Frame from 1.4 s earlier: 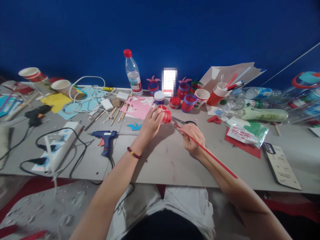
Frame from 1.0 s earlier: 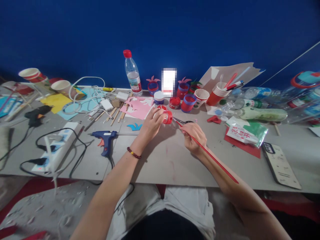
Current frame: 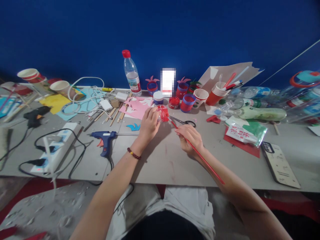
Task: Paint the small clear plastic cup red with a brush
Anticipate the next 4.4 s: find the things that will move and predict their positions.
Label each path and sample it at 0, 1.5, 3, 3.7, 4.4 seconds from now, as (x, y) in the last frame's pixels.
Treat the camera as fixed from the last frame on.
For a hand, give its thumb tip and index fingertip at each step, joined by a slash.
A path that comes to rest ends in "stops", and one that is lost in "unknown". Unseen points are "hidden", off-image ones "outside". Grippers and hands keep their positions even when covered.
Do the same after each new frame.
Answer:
long red paintbrush: (197, 151) (201, 147) (194, 150) (191, 150) (191, 147)
left hand: (157, 120)/(162, 113) (158, 121)/(166, 116) (160, 122)/(165, 114) (161, 121)/(159, 112) (158, 119)/(154, 106)

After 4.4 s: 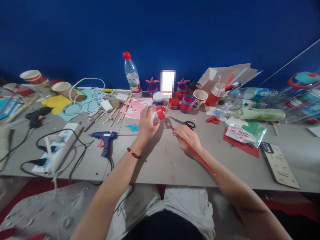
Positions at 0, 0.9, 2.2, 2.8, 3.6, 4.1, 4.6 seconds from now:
small clear plastic cup with red painted band: (158, 116) (162, 116) (161, 114) (157, 112) (154, 112) stops
long red paintbrush: (190, 147) (192, 149) (196, 144) (190, 141) (189, 141) (190, 141) (192, 140)
left hand: (158, 119)/(154, 107) (156, 120)/(161, 111) (165, 119)/(158, 111) (149, 110)/(156, 111) (145, 109)/(157, 114) (155, 112)/(158, 110) (159, 113)/(155, 110)
right hand: (176, 134)/(171, 135) (176, 135)/(170, 135) (186, 131)/(181, 126) (184, 130)/(178, 126) (183, 131)/(176, 126) (183, 130)/(177, 125) (184, 129)/(178, 123)

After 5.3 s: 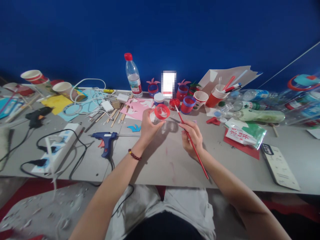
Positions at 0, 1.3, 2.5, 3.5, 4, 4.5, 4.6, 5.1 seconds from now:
small clear plastic cup with red painted band: (159, 113) (157, 115) (163, 118) (159, 122) (157, 122) (156, 119) (157, 121) (159, 122)
long red paintbrush: (191, 141) (195, 145) (196, 146) (188, 149) (189, 151) (194, 153) (191, 151) (189, 150)
left hand: (165, 121)/(154, 111) (150, 111)/(156, 114) (163, 118)/(158, 118) (156, 115)/(153, 119) (154, 114)/(153, 118) (152, 112)/(152, 117) (156, 113)/(153, 118) (157, 115)/(153, 119)
right hand: (184, 131)/(179, 125) (185, 134)/(179, 128) (187, 137)/(183, 132) (177, 137)/(169, 131) stops

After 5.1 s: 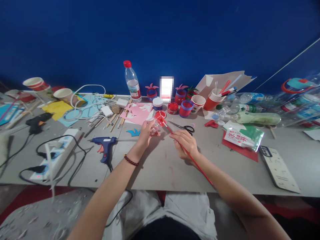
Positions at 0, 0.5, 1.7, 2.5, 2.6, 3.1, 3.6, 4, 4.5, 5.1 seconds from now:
small clear plastic cup with red painted band: (158, 126) (154, 122) (156, 123) (156, 124) (155, 122) (157, 125) (157, 123) (152, 119) (151, 116) (153, 118)
long red paintbrush: (188, 153) (190, 153) (192, 156) (188, 154) (188, 154) (187, 153) (188, 153) (190, 154) (189, 154) (191, 147)
left hand: (156, 119)/(152, 123) (150, 117)/(152, 122) (156, 120)/(151, 121) (155, 120)/(152, 121) (153, 119)/(152, 121) (156, 120)/(152, 122) (155, 119)/(152, 122) (146, 115)/(151, 118) (149, 116)/(151, 118) (158, 121)/(156, 119)
right hand: (176, 140)/(168, 137) (177, 141)/(171, 140) (179, 141)/(172, 138) (176, 140)/(168, 138) (176, 141)/(169, 140) (177, 140)/(168, 136) (176, 140)/(168, 138) (177, 140)/(170, 138) (178, 142)/(170, 139) (180, 135)/(174, 130)

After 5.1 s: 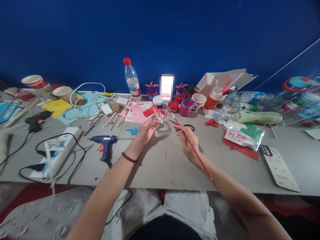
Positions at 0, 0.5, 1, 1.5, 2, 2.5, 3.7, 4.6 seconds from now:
small clear plastic cup with red painted band: (153, 117) (162, 124) (167, 123) (171, 129) (172, 132) (166, 131) (162, 128) (160, 127)
long red paintbrush: (191, 145) (184, 140) (187, 140) (190, 137) (185, 137) (198, 138) (215, 107) (216, 106)
left hand: (158, 119)/(156, 117) (168, 129)/(167, 124) (169, 132)/(167, 123) (172, 137)/(164, 118) (175, 142)/(173, 125) (170, 131)/(167, 123) (163, 125)/(162, 124) (161, 122)/(162, 122)
right hand: (180, 133)/(174, 128) (168, 137)/(175, 124) (171, 134)/(178, 124) (178, 133)/(182, 119) (172, 136)/(178, 120) (188, 128)/(185, 123) (179, 112)/(178, 115) (180, 111)/(180, 115)

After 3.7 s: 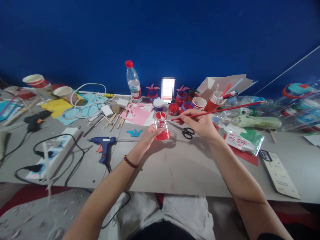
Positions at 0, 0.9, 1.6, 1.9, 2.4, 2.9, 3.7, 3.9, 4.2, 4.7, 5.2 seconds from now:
long red paintbrush: (216, 111) (217, 111) (208, 86) (194, 90) (191, 93) (190, 94) (190, 94) (190, 93) (192, 91) (190, 94) (193, 91)
right hand: (180, 116)/(179, 118) (181, 114)/(181, 118) (185, 93)/(186, 95) (181, 95)/(182, 98) (181, 96)/(180, 100) (180, 97)/(179, 100) (181, 97)/(179, 100) (180, 98)/(178, 100) (181, 97)/(180, 101) (179, 98)/(177, 101) (181, 96)/(179, 100)

